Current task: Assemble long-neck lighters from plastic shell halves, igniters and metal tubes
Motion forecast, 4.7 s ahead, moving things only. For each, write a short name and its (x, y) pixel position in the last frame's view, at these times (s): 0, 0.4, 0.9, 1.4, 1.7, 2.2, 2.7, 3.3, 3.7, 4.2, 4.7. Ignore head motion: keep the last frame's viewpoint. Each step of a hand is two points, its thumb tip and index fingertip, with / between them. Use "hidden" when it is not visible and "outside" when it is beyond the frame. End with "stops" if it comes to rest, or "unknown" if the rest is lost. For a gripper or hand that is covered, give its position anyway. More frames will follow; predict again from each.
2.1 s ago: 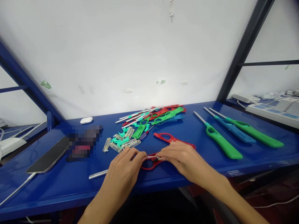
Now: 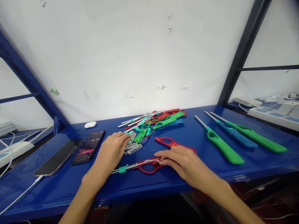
red lighter shell half with metal tube: (149, 165) (149, 165) (152, 164) (152, 165) (152, 165) (153, 168) (153, 168) (153, 169) (153, 170) (153, 170) (151, 167)
teal plastic trigger: hidden (144, 151) (152, 166) (152, 166) (153, 165) (154, 168) (154, 170) (154, 170) (153, 170) (154, 171) (151, 167)
left hand: (129, 138)/(132, 138) (140, 153)/(144, 153) (147, 164)/(152, 165) (146, 164)/(153, 163) (146, 164)/(153, 161) (148, 168)/(154, 163) (148, 168)/(154, 166) (148, 169)/(153, 168) (147, 168)/(153, 167) (146, 169)/(154, 168) (143, 164)/(152, 161)
right hand: (163, 160)/(155, 156) (162, 160)/(154, 155) (163, 162)/(156, 159) (163, 163)/(157, 161) (164, 162)/(157, 161) (164, 163)/(160, 165) (162, 164)/(160, 169) (161, 164)/(159, 169) (163, 162)/(159, 168) (161, 167)/(160, 171) (160, 167)/(158, 172)

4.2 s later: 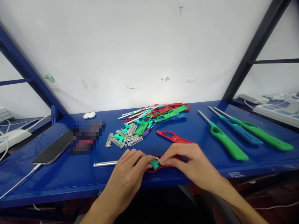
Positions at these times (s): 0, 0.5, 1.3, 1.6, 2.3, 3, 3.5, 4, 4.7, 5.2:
red lighter shell half with metal tube: (154, 163) (152, 160) (150, 160) (150, 160) (149, 159) (149, 160) (150, 161) (152, 161) (152, 161) (149, 162)
teal plastic trigger: (155, 164) (152, 160) (152, 160) (152, 159) (152, 157) (152, 158) stops
left hand: (146, 161)/(155, 161) (144, 156)/(153, 154) (141, 156)/(147, 142) (142, 155)/(148, 145) (141, 149)/(145, 155) (140, 151)/(146, 155) (140, 155)/(151, 156) (146, 169)/(159, 159) (145, 169)/(157, 160) (133, 155)/(138, 153)
right hand: (163, 160)/(161, 165) (161, 160)/(159, 165) (161, 161)/(159, 164) (161, 162)/(159, 165) (160, 161)/(156, 161) (161, 160)/(156, 161) (161, 159)/(156, 161) (162, 158)/(158, 161) (158, 169)/(150, 154) (155, 173)/(148, 153)

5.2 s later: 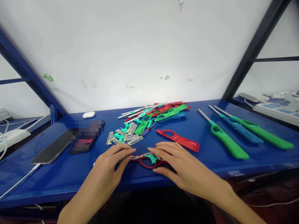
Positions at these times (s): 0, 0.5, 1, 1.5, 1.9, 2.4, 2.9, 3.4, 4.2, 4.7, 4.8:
left hand: (133, 154)/(138, 152) (140, 158)/(146, 158) (140, 158)/(146, 160) (140, 157)/(145, 160) (139, 159)/(145, 160) (137, 158)/(147, 157) (138, 158)/(147, 159) (138, 159)/(147, 159) (137, 159)/(146, 159) stops
right hand: (155, 172)/(148, 152) (157, 169)/(148, 158) (157, 168)/(148, 158) (157, 169)/(150, 159) (157, 170)/(149, 162) (157, 169)/(148, 160) (157, 168)/(151, 161) (159, 166)/(154, 163) (158, 166)/(153, 160) (157, 167)/(151, 156) (157, 167)/(152, 154)

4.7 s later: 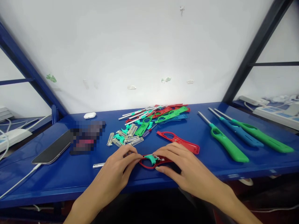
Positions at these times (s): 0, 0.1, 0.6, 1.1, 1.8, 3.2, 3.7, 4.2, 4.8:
red lighter shell half with metal tube: (149, 162) (149, 161) (147, 162) (147, 163) (148, 163) (149, 159) (150, 159) (154, 159) (151, 161)
clear plastic fuel tank: hidden hidden hidden hidden hidden hidden hidden (129, 141) (162, 154)
left hand: (138, 159)/(145, 160) (138, 159)/(145, 160) (138, 158)/(146, 155) (138, 158)/(148, 158) (137, 157)/(144, 160) (134, 157)/(145, 158) (126, 144)/(130, 143) (131, 141)/(131, 143) (152, 152)/(157, 159)
right hand: (158, 168)/(152, 157) (158, 168)/(152, 155) (158, 167)/(153, 150) (161, 163)/(153, 155) (161, 164)/(153, 157) (168, 152)/(161, 156) (171, 149)/(164, 150) (171, 148)/(165, 154) (168, 158)/(163, 151)

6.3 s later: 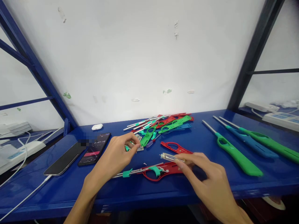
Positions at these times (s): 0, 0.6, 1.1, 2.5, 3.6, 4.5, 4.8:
left hand: (140, 143)/(139, 148) (156, 150)/(161, 152) (163, 156)/(164, 154) (163, 154)/(165, 157) (163, 149)/(166, 153) (160, 148)/(163, 151) (164, 150)/(165, 152)

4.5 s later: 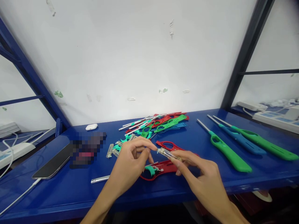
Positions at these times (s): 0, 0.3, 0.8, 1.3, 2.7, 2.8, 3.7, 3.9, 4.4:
clear plastic fuel tank: (167, 154) (167, 154) (168, 155) (170, 158) (171, 157) (170, 157) (172, 158) (173, 160) (173, 162)
left hand: (155, 148)/(157, 151) (159, 150)/(159, 152) (161, 149)/(161, 152) (157, 151)/(162, 156) (151, 154)/(162, 151) (148, 155)/(162, 150) (159, 154)/(167, 157) (161, 151)/(170, 158) (161, 154)/(167, 159)
right hand: (174, 159)/(169, 156) (174, 160)/(169, 155) (173, 161)/(170, 157) (173, 162)/(171, 158) (173, 164)/(171, 165) (173, 164)/(171, 164) (175, 165)/(175, 164) (175, 167)/(174, 165) (175, 168)/(174, 164)

